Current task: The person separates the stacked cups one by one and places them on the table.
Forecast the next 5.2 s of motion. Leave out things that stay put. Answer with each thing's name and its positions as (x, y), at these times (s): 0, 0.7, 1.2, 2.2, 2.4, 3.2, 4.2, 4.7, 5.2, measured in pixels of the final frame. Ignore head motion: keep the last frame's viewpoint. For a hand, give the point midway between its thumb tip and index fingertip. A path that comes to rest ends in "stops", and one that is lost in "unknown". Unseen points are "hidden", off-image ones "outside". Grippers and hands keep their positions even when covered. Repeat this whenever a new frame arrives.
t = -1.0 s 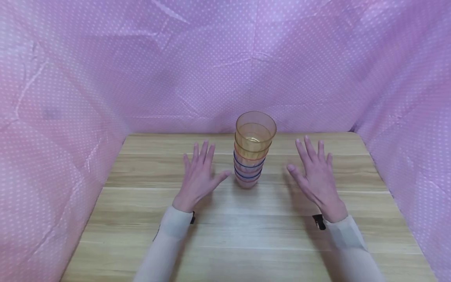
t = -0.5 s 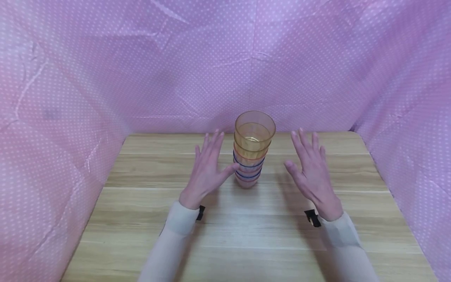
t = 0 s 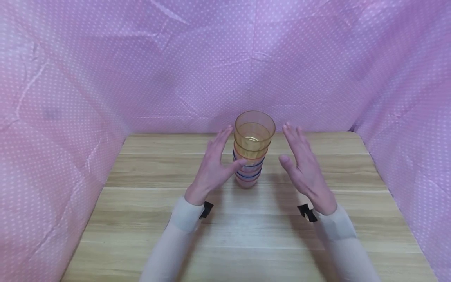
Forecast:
yellow translucent plastic cup: (254, 133) (254, 133) (254, 135) (255, 136) (254, 135) (254, 135) (254, 133) (259, 127) (264, 121)
left hand: (237, 141) (246, 140) stops
right hand: (283, 139) (268, 128) (261, 131) (256, 133) (256, 133) (256, 133) (255, 131) (258, 124) (267, 116)

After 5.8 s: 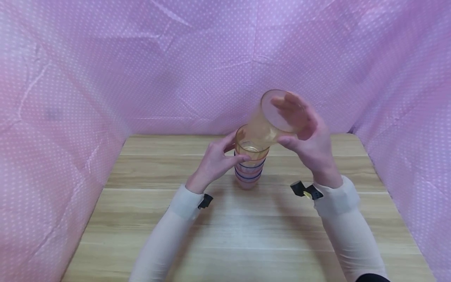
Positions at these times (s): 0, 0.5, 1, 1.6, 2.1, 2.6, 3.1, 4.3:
yellow translucent plastic cup: (276, 118) (294, 123) (306, 139) (295, 153) (286, 156) (280, 157) (279, 159) (273, 167)
right hand: (281, 115) (301, 125) (311, 139) (295, 152) (286, 154) (281, 155) (279, 158) (290, 144)

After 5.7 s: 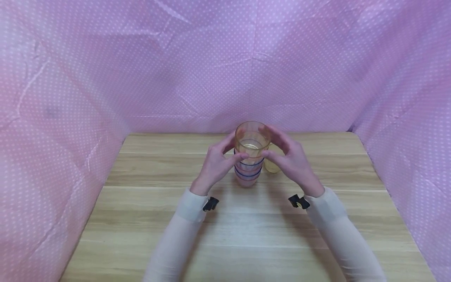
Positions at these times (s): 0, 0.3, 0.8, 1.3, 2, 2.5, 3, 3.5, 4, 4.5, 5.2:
right hand: (261, 139) (261, 139) (261, 139) (260, 138) (252, 140) stops

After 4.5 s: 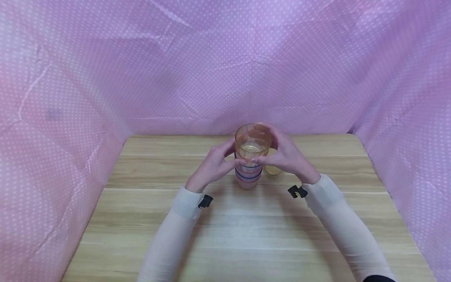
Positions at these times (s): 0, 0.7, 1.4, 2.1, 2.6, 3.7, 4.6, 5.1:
orange translucent plastic cup: (252, 144) (254, 143) (255, 139) (257, 134) (266, 129) (300, 125) (317, 133) (319, 140)
right hand: (252, 143) (253, 141) (254, 138) (258, 133) (265, 127) (302, 123) (321, 131) (324, 139)

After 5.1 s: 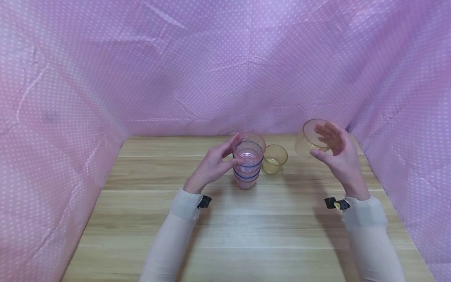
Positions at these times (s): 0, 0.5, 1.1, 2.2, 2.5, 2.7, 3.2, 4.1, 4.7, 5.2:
orange translucent plastic cup: (315, 139) (313, 143) (309, 152) (302, 158) stops
right hand: (320, 138) (316, 143) (309, 151) (304, 156) (302, 157) (302, 157) (303, 158) (311, 147) (281, 148) (259, 149)

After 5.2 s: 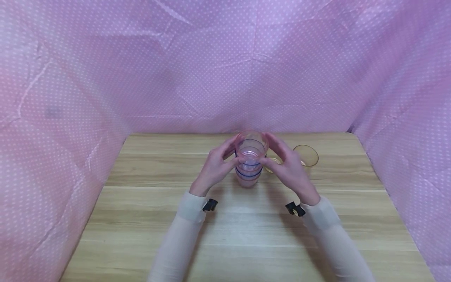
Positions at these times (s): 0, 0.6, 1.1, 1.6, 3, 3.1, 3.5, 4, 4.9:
pink translucent plastic cup: (251, 149) (251, 149) (251, 149) (251, 147) (251, 148) (251, 148) (252, 146) (253, 144) (264, 137)
right hand: (262, 147) (258, 148) (259, 148) (255, 146) (252, 147) (252, 147) (252, 146) (254, 144) (265, 138)

